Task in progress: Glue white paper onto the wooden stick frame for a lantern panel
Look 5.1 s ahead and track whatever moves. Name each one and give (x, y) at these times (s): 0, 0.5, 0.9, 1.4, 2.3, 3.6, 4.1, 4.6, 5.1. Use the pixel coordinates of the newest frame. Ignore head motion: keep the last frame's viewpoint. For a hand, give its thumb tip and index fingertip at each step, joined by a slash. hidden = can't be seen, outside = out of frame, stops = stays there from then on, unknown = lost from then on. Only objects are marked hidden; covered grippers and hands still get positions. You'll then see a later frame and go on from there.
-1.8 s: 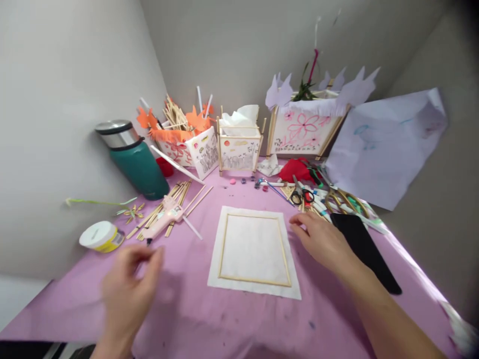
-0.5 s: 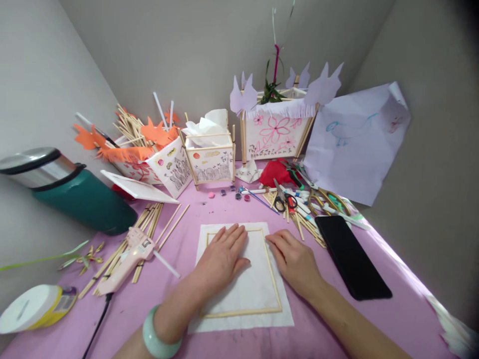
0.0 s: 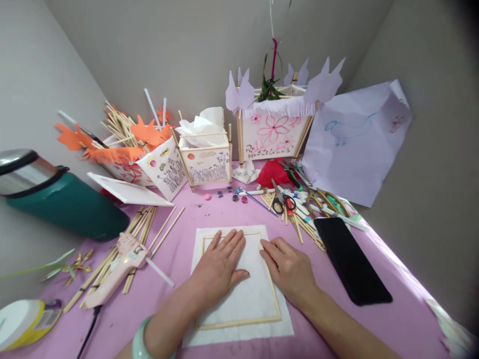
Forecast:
right hand: (265, 250)/(261, 243) (265, 250)/(260, 242) (264, 250)/(261, 242) (265, 256)/(262, 245) (262, 258)/(263, 246) (279, 251)/(280, 255) unknown

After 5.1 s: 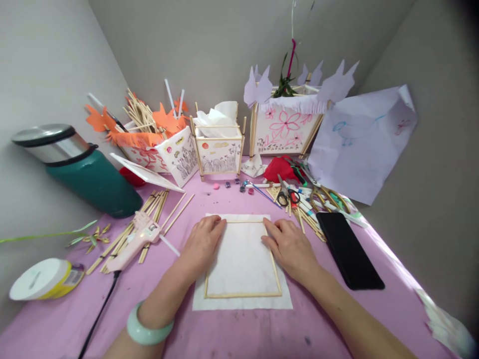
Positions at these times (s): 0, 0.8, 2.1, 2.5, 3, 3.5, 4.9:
left hand: (219, 235)/(228, 224) (218, 237)/(229, 224) (219, 237)/(228, 224) (219, 236)/(228, 224) (219, 236)/(228, 224) (246, 224)/(250, 222) (249, 220)/(255, 222)
right hand: (266, 237)/(264, 223) (269, 233)/(264, 222) (268, 221)/(267, 223) (269, 222)/(267, 220) (270, 227)/(271, 230) (270, 219)/(271, 223) (269, 230)/(271, 234)

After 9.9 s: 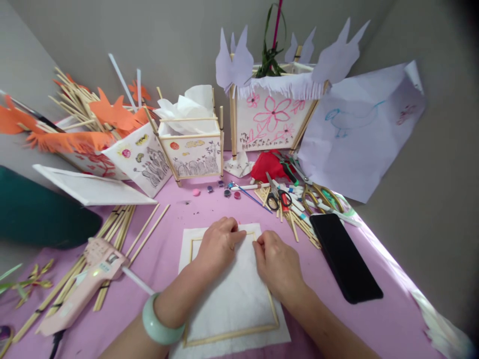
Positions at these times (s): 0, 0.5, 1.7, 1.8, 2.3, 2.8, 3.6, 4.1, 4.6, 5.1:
white paper panel with square wooden stick frame: (225, 283) (227, 282) (227, 280) (227, 280) (232, 292) (231, 290) (226, 279) (227, 278) (225, 280) (227, 285)
left hand: (237, 235)/(245, 241) (235, 235)/(247, 234) (242, 236)/(247, 239) (239, 236)/(247, 238) (242, 291)/(251, 277) (238, 231)/(239, 231) (237, 223)/(237, 222) (242, 232)/(243, 233) (240, 233)/(243, 226) (212, 356)/(223, 351)
right hand: (258, 241)/(259, 245) (261, 241)/(260, 242) (258, 242)/(259, 244) (257, 241)/(259, 243) (270, 260)/(265, 258) (268, 257)/(268, 260) (259, 243)/(261, 244) (260, 251)/(262, 254) (285, 280)/(286, 292) (286, 315)/(285, 317)

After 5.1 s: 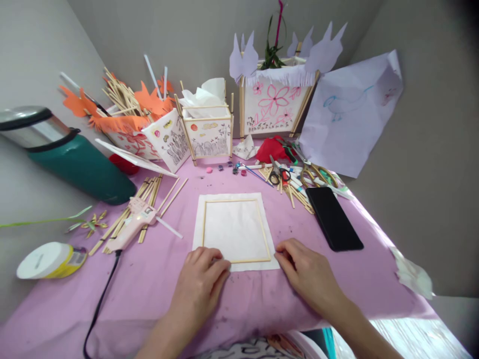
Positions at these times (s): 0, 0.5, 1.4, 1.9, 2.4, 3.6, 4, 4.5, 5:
left hand: (224, 268)/(231, 267) (217, 267)/(226, 262) (202, 222)/(203, 218) (204, 222)/(205, 217) (204, 223)/(205, 216) (211, 263)/(217, 254) (210, 266)/(215, 254) (198, 280)/(204, 275) (200, 281)/(204, 276)
right hand: (279, 252)/(279, 255) (274, 245)/(278, 248) (269, 217)/(271, 222) (266, 212)/(270, 215) (267, 218)/(270, 216) (274, 238)/(275, 244) (274, 239)/(276, 244) (279, 257)/(283, 268) (282, 257)/(283, 263)

